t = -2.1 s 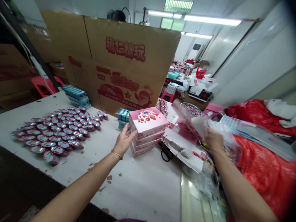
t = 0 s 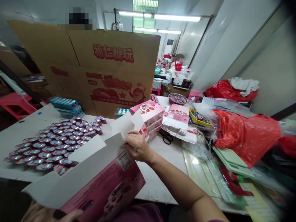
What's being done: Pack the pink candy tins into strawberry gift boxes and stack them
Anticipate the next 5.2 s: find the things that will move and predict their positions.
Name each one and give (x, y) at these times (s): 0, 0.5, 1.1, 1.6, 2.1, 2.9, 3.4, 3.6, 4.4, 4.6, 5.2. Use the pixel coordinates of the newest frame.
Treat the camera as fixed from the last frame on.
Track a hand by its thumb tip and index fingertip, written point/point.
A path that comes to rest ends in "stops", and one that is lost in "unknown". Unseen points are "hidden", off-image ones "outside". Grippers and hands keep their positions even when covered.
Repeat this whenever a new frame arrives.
pink strawberry gift box: (99, 179) (85, 153) (104, 166) (111, 162) (115, 164) (115, 165) (113, 170) (110, 170) (108, 171) (107, 175) (93, 177)
right hand: (122, 147)/(125, 149) (117, 156)/(118, 156) (115, 166)/(116, 166) (118, 164)/(113, 161) (122, 157)/(122, 149) (121, 156)/(123, 154) (121, 164)/(123, 156) (121, 165)/(122, 155) (114, 171)/(111, 176) (111, 169)/(106, 163) (119, 181)/(111, 187)

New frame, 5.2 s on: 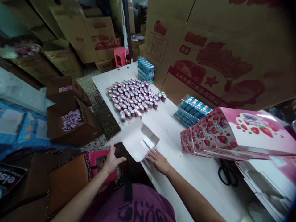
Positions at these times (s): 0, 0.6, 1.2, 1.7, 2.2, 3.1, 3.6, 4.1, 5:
pink strawberry gift box: (139, 139) (126, 139) (106, 132) (116, 127) (121, 123) (117, 120) (117, 120) (118, 120) (120, 121)
three pink candy tins: hidden (132, 111) (128, 111) (149, 129) (150, 128) (129, 120) stops
single pink candy tin: hidden hidden hidden (139, 114) (139, 114) (138, 113) (138, 124) (132, 130) (135, 128)
left hand: (125, 155)/(113, 138) (109, 140)/(110, 137) (85, 133)/(89, 131) (97, 126)/(101, 130) (106, 119)/(108, 119) stops
right hand: (153, 161)/(146, 158) (138, 135)/(135, 133) (120, 116)/(123, 108) (146, 135)/(147, 127) (147, 134)/(151, 125) (135, 118)/(135, 111) (139, 122)/(135, 118) (134, 129)/(128, 127) (132, 106)/(138, 101)

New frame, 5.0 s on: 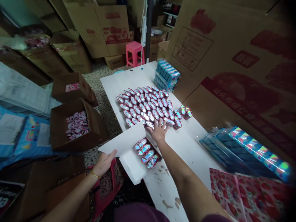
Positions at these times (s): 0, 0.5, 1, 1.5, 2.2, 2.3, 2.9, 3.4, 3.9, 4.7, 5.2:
pink strawberry gift box: (134, 154) (133, 154) (132, 156) (135, 148) (138, 150) (138, 149) (138, 153) (137, 153) (138, 154) (158, 159) (157, 158)
pair of pink candy tins: (160, 124) (165, 134) (156, 148) (129, 154) (132, 151) stops
pair of pink candy tins: hidden hidden (163, 126) (163, 126) (169, 120) (171, 122) (137, 169) (140, 163) (145, 162) stops
left hand: (116, 150)/(118, 146) (117, 150)/(119, 146) (121, 148)/(126, 143) (121, 141)/(125, 137) (122, 140)/(124, 137) (123, 140)/(125, 137) (123, 143)/(126, 138) (123, 145)/(126, 141) (124, 157)/(123, 149) (142, 162)/(140, 152) (144, 157)/(147, 150)
right hand: (149, 126)/(156, 119) (160, 139)/(159, 131) (154, 158)/(156, 140) (129, 163)/(120, 153) (165, 120)/(177, 116) (166, 123)/(175, 119) (136, 187)/(128, 167) (137, 175)/(131, 160) (157, 153)/(155, 147) (149, 180)/(149, 180) (168, 163)/(167, 155)

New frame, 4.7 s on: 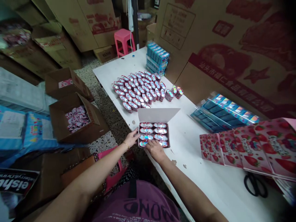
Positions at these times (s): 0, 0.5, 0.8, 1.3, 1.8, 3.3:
pink strawberry gift box: (154, 131) (153, 132) (153, 132) (154, 143) (152, 139) (156, 136)
left hand: (140, 134)/(138, 128) (143, 132)/(144, 126) (140, 129)/(139, 122) (143, 137)/(145, 127) (147, 152)/(149, 135) (141, 147)/(140, 150)
right hand: (148, 147)/(148, 148) (163, 132)/(162, 128) (166, 131)/(167, 124) (160, 136)/(157, 127) (162, 154)/(155, 137) (170, 149)/(169, 150)

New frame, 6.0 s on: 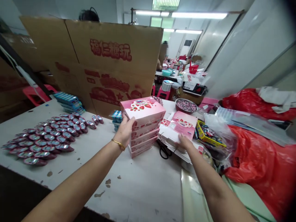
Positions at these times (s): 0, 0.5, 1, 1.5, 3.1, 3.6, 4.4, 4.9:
pink strawberry gift box: (180, 125) (182, 124) (144, 141) (3, 207) outside (59, 178) (63, 174) (65, 174)
left hand: (133, 115)/(132, 111) (121, 131)/(112, 123) (144, 220)/(154, 184) outside outside (27, 204)/(33, 205) (45, 197)/(52, 183) (51, 197)/(61, 180)
right hand: (174, 140)/(177, 134) (186, 135)/(186, 136) unknown

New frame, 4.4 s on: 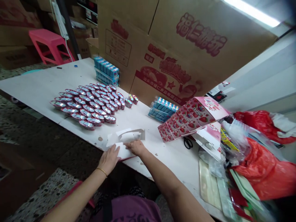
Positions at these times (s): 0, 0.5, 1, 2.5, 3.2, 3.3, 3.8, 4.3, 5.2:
pink strawberry gift box: (126, 142) (126, 142) (129, 143) (132, 141) (130, 141) (128, 142) (129, 142) (132, 140) (133, 142)
left hand: (118, 156)/(119, 147) (122, 158)/(124, 146) (128, 163)/(125, 144) (122, 140)/(127, 137) (126, 137)/(120, 125) (125, 137)/(120, 126) (121, 135)/(116, 131) (113, 142)/(108, 139) (124, 139)/(119, 136)
right hand: (127, 147)/(125, 144) (126, 148)/(125, 146) (137, 143)/(133, 140) (139, 136)/(139, 134) (139, 138)/(143, 132) (138, 140)/(143, 132) (137, 141)/(141, 134) (145, 142)/(143, 135) (134, 149)/(132, 148)

